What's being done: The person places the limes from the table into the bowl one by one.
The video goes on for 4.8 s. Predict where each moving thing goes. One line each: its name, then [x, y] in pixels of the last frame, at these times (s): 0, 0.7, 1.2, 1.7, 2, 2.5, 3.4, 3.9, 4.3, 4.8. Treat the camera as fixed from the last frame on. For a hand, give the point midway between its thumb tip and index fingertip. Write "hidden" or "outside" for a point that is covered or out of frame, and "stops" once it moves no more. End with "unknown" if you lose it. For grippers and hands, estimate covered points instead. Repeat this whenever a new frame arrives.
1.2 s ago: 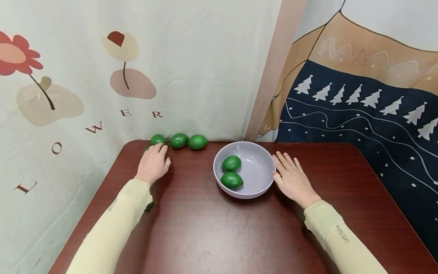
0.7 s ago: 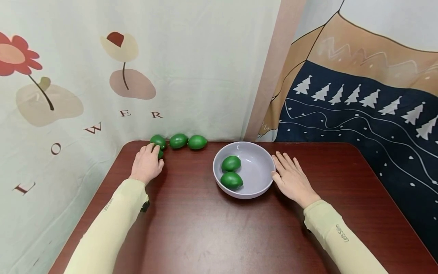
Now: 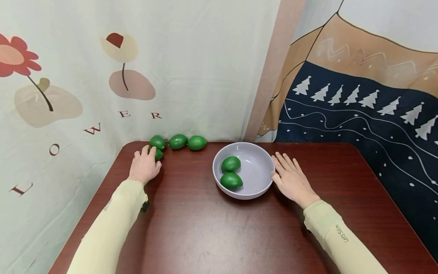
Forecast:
green lime: [153, 155] [152, 157] [152, 159] [153, 160] [154, 159] [157, 159] [168, 159] [176, 158] [183, 158] [194, 158]
left hand: [149, 154] [149, 155] [150, 157] [151, 158] [152, 159] [155, 159] [167, 156] [174, 155] [181, 154] [193, 153]

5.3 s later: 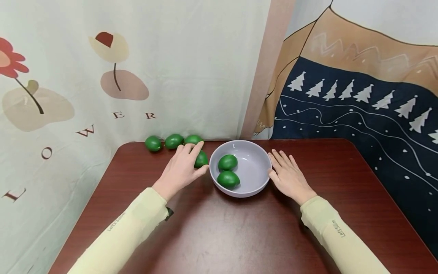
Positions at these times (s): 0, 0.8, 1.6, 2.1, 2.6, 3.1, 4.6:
green lime: [198, 159] [214, 163] [233, 171] [244, 176] [249, 179] [251, 181] [248, 183]
left hand: [198, 154] [214, 164] [232, 173] [242, 178] [248, 179] [250, 180] [247, 182]

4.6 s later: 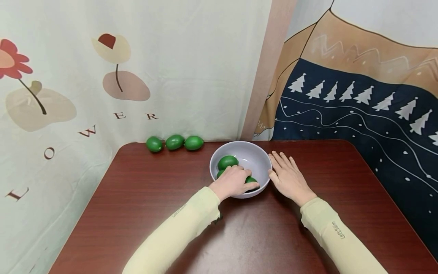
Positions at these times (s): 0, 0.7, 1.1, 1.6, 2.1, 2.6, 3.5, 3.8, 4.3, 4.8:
left hand: [247, 183] [248, 179] [247, 179] [240, 173] [227, 163] [215, 153] [194, 144] [192, 143] stops

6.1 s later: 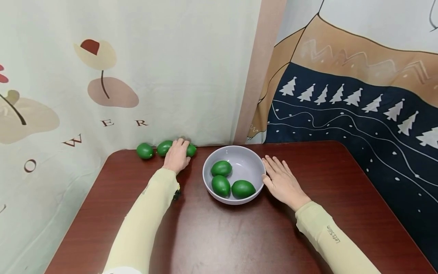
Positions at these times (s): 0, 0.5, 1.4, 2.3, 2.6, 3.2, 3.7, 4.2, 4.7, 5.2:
green lime: [188, 150] [190, 149] [194, 147] [208, 142] [213, 144] [224, 148] [231, 151] [236, 154] [239, 157] [242, 159]
left hand: [183, 150] [185, 149] [190, 148] [204, 143] [209, 145] [219, 149] [225, 151] [230, 154] [234, 158] [237, 160]

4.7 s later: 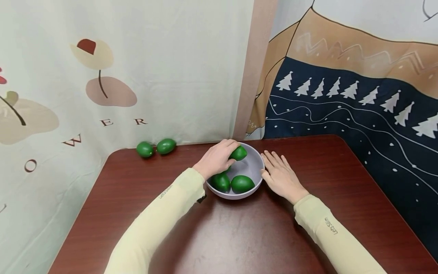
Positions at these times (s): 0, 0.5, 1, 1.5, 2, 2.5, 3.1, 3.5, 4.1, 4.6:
green lime: [237, 153] [240, 155] [241, 157] [241, 158] [241, 159] stops
left hand: [233, 154] [236, 156] [236, 158] [237, 158] [237, 161] [236, 161] [234, 161] [230, 161] [221, 160] [211, 159]

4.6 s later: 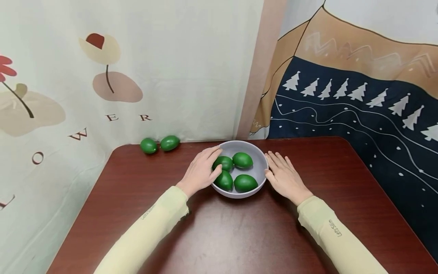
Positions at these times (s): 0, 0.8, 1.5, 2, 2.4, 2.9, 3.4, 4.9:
left hand: [215, 158] [200, 155] [184, 151] [176, 148] [171, 146] [167, 145] [164, 144] [167, 148]

